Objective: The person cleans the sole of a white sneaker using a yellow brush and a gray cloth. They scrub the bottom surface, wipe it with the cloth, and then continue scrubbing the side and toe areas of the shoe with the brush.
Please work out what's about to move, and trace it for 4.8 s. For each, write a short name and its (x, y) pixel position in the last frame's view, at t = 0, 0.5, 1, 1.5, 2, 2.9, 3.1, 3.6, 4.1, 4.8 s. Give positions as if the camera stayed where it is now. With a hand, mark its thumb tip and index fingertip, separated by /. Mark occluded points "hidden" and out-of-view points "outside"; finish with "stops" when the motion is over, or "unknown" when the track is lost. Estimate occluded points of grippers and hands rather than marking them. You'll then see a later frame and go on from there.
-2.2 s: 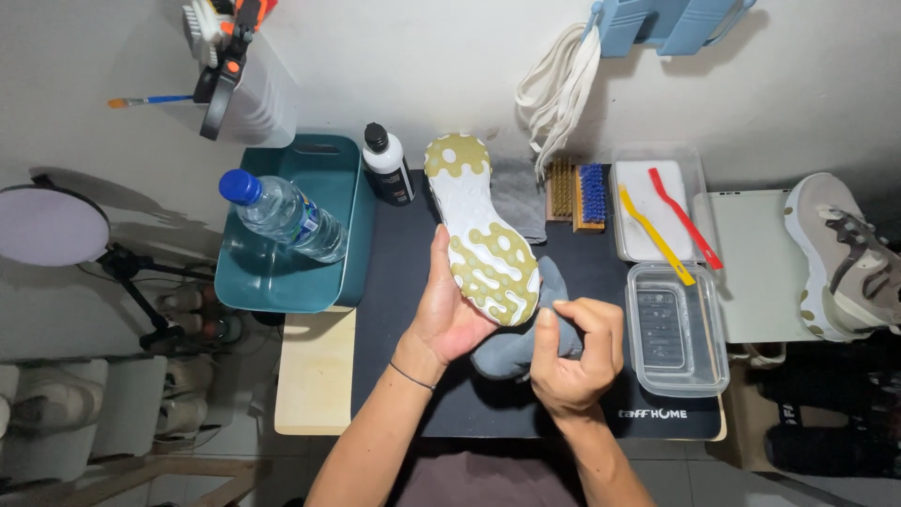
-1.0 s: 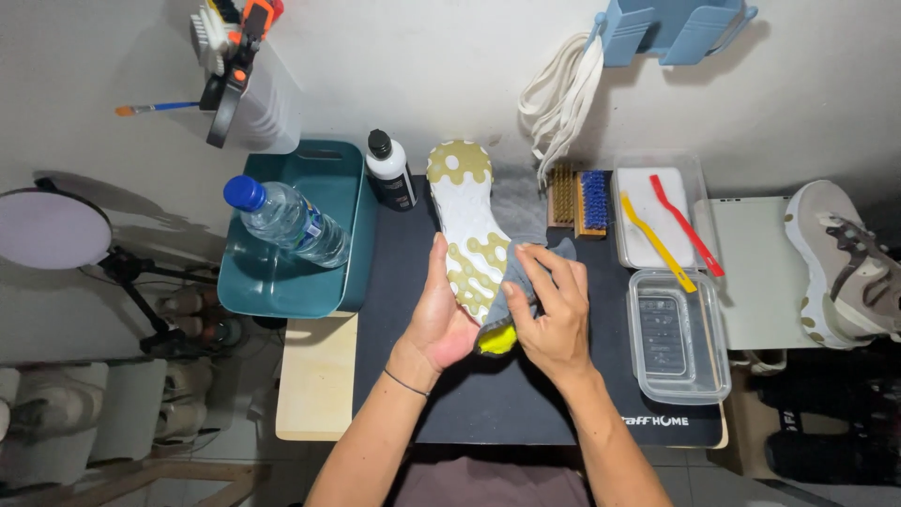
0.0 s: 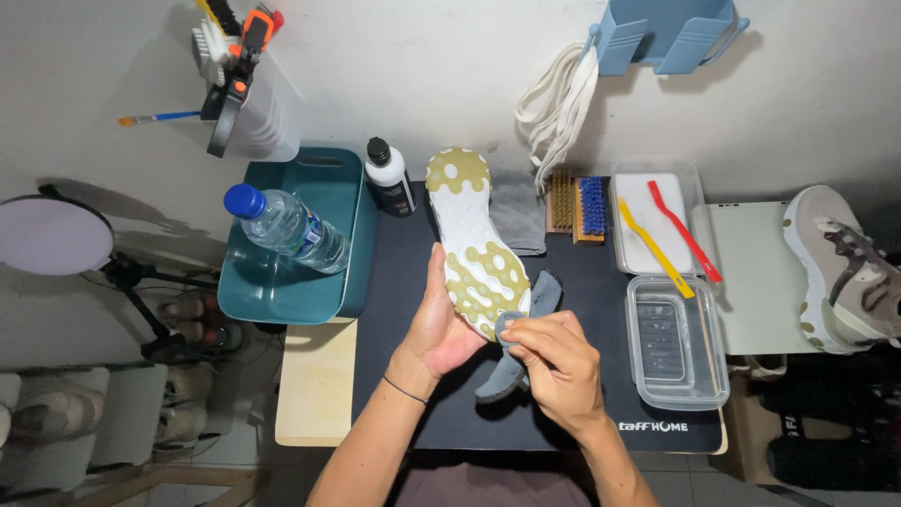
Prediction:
white and beige sneaker: (472, 242) (467, 240) (463, 240) (464, 246) (468, 245) (471, 241) (470, 240) (471, 239) (471, 245) (484, 260)
gray cloth with yellow underside: (517, 338) (525, 320) (513, 326) (524, 298) (508, 294) (535, 309) (534, 306) (536, 311) (519, 298) (537, 284)
left hand: (437, 247)/(505, 248) (430, 244)/(492, 238) (428, 247)/(505, 249) (434, 238)/(493, 248) (444, 243)/(503, 257) (439, 229)/(498, 245) (434, 233)/(502, 236) (431, 228)/(501, 238) (442, 243)/(496, 248) (471, 268)/(493, 270)
right hand: (513, 340)/(503, 339) (506, 332)/(544, 301) (519, 321)/(532, 319) (522, 281)/(543, 261) (498, 267)/(504, 258) (535, 314)/(533, 295) (516, 339)/(513, 324) (514, 339)/(488, 323) (510, 295)/(526, 257) (538, 262)/(544, 247)

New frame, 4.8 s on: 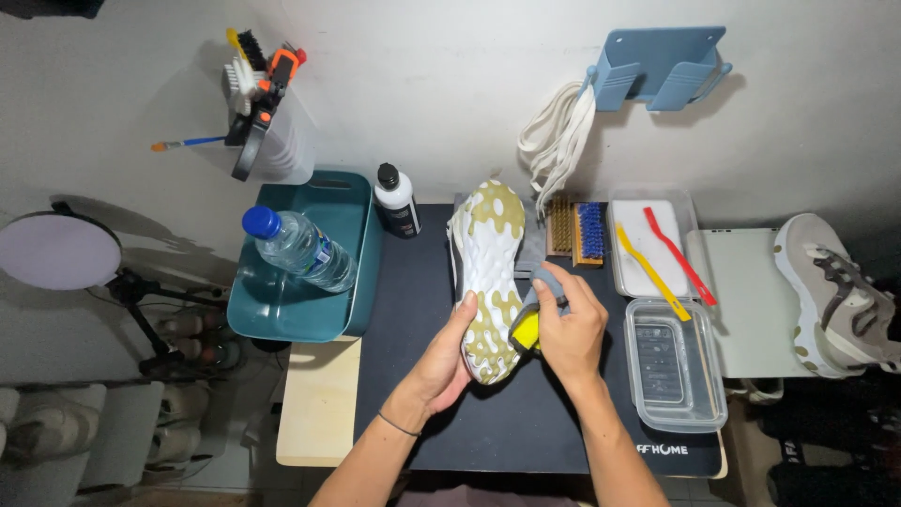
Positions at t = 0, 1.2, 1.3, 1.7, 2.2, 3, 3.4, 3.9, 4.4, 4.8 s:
white and beige sneaker: (487, 279) (508, 297) (509, 299) (502, 301) (488, 333) (443, 369) (480, 386) stops
gray cloth with yellow underside: (538, 303) (599, 303) (602, 309) (588, 359) (537, 335) (550, 277) (510, 260) (491, 243) (490, 230) (490, 231)
left hand: (475, 287)/(494, 288) (479, 349)/(423, 262) (479, 350)/(420, 257) (487, 319)/(436, 261) (460, 335)/(472, 267) (406, 365)/(424, 302) (452, 357)/(467, 326) (481, 249)/(453, 208) (477, 250)/(466, 222) (479, 281)/(490, 258)
right hand: (539, 281)/(544, 267) (605, 279)/(600, 259) (606, 290)/(604, 270) (595, 326)/(591, 313) (522, 346)/(519, 337) (570, 255)/(584, 242) (526, 240)/(525, 229) (514, 221)/(503, 197) (532, 246)/(531, 236) (525, 303)/(529, 296)

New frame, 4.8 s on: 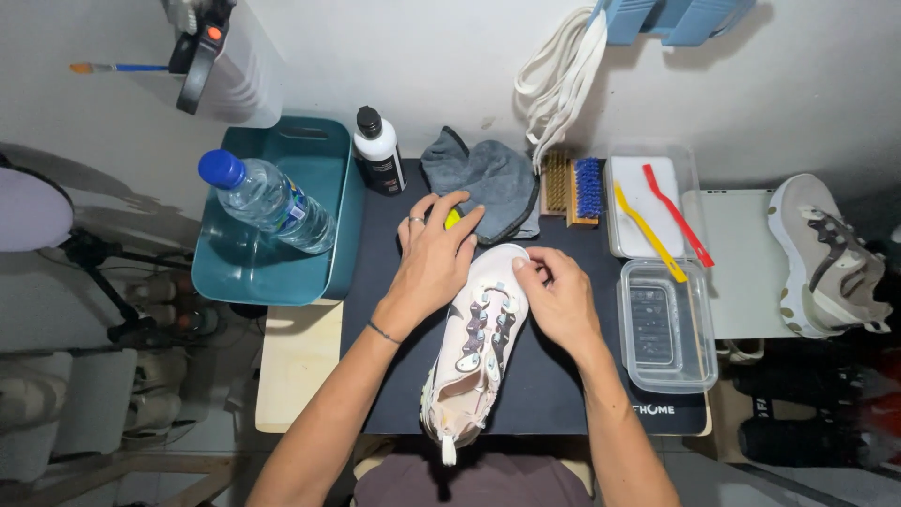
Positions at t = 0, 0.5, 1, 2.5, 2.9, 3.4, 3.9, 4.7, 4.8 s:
white and beige sneaker: (476, 345) (466, 320) (469, 292) (475, 305) (474, 299) (471, 294) (478, 300) (473, 294) (475, 287)
left hand: (471, 239)/(483, 215) (439, 269)/(473, 259) (469, 287)/(463, 252) (462, 278)/(454, 254) (457, 270)/(457, 249) (452, 266)/(453, 243) (463, 272)/(456, 257) (471, 256)/(465, 232) (475, 253)/(471, 228)
right hand: (519, 263)/(523, 256) (545, 260)/(537, 249) (569, 256)/(542, 254) (566, 269)/(544, 273) (568, 267)/(545, 271) (573, 272)/(549, 275) (575, 288)/(552, 290) (578, 267)/(550, 266) (584, 261)/(558, 258)

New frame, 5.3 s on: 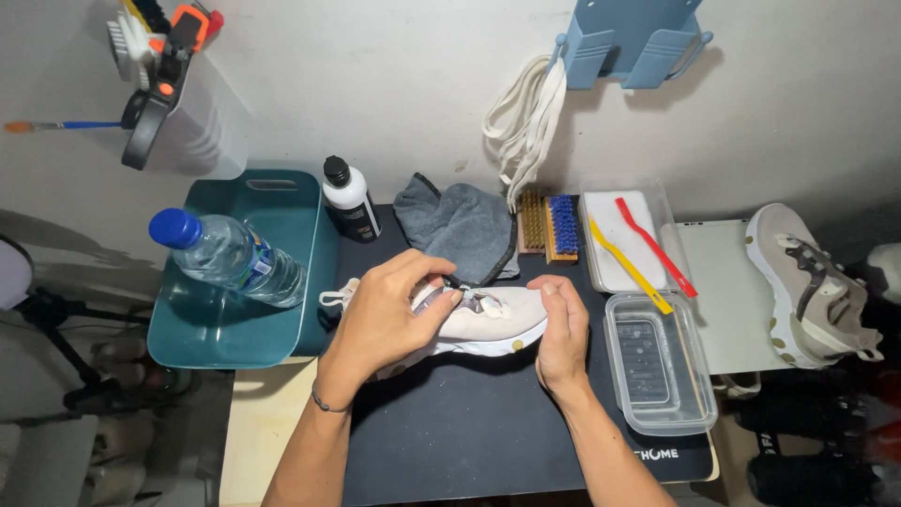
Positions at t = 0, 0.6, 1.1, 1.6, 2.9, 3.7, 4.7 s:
white and beige sneaker: (450, 323) (448, 323) (451, 305) (448, 305) (455, 311) (456, 318) (452, 275)
left hand: (453, 295)/(456, 269) (453, 286)/(453, 262) (453, 267)/(453, 247) (452, 261)/(451, 244) (467, 276)/(460, 255) (446, 272)/(439, 253) (495, 288)/(452, 271)
right hand: (546, 287)/(526, 289) (546, 284)/(525, 287) (558, 283)/(532, 274) (552, 285)/(528, 272) (545, 282)/(528, 274) (518, 302)/(566, 224) (572, 299)/(558, 293)

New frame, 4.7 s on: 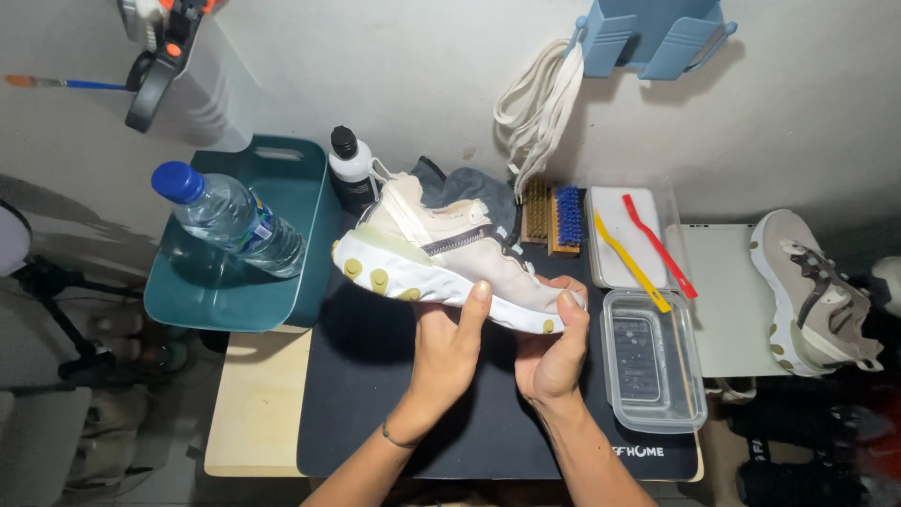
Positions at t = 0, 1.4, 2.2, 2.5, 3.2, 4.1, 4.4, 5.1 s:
white and beige sneaker: (450, 262) (470, 270) stops
yellow brush: (631, 262) (631, 262) (631, 262) (631, 262) (629, 244) (633, 264) (653, 270) (660, 261)
left hand: (492, 275)/(451, 258) (430, 284)/(432, 238) (437, 283)/(434, 244) stops
right hand: (569, 292)/(556, 286) (456, 342)/(473, 349) (466, 374)/(481, 386) (633, 262)/(616, 255) (644, 259)/(636, 248) (646, 278)/(634, 263) (667, 294)/(656, 275) (667, 308)/(667, 280)

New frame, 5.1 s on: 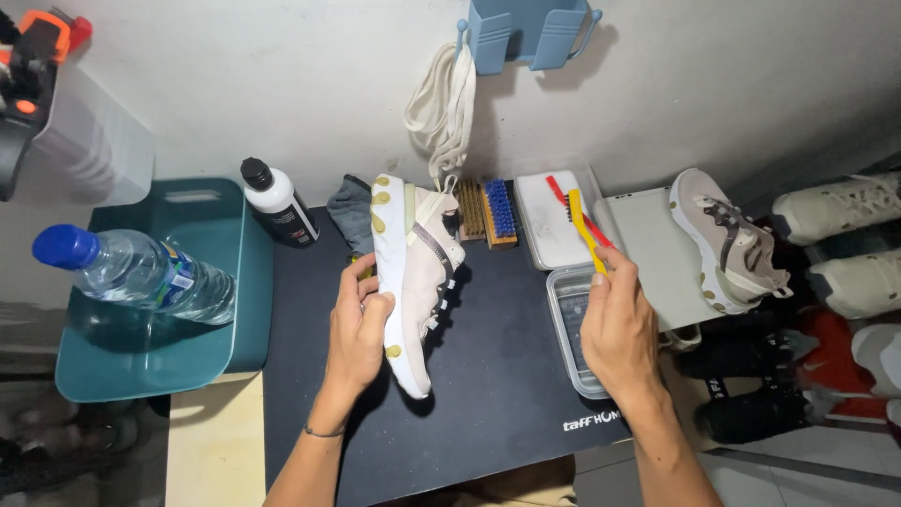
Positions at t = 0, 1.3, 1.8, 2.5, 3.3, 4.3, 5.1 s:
white and beige sneaker: (412, 277) (410, 276) (409, 277) (411, 277) (412, 273) (393, 296) (396, 294)
yellow brush: (587, 235) (586, 317) (597, 319) (587, 314) (582, 330) (597, 349) (597, 349)
left hand: (386, 297)/(373, 260) (382, 296)/(379, 260) (382, 296)/(377, 259) (383, 298)/(372, 252) (382, 298)/(373, 250) (385, 294)/(392, 255) (393, 295)/(395, 253)
right hand: (603, 278)/(599, 252) (600, 350)/(595, 329) (613, 349)/(607, 330) (626, 346)/(615, 322) (592, 342)/(597, 317) (459, 398)/(453, 370) (469, 368)/(470, 359)

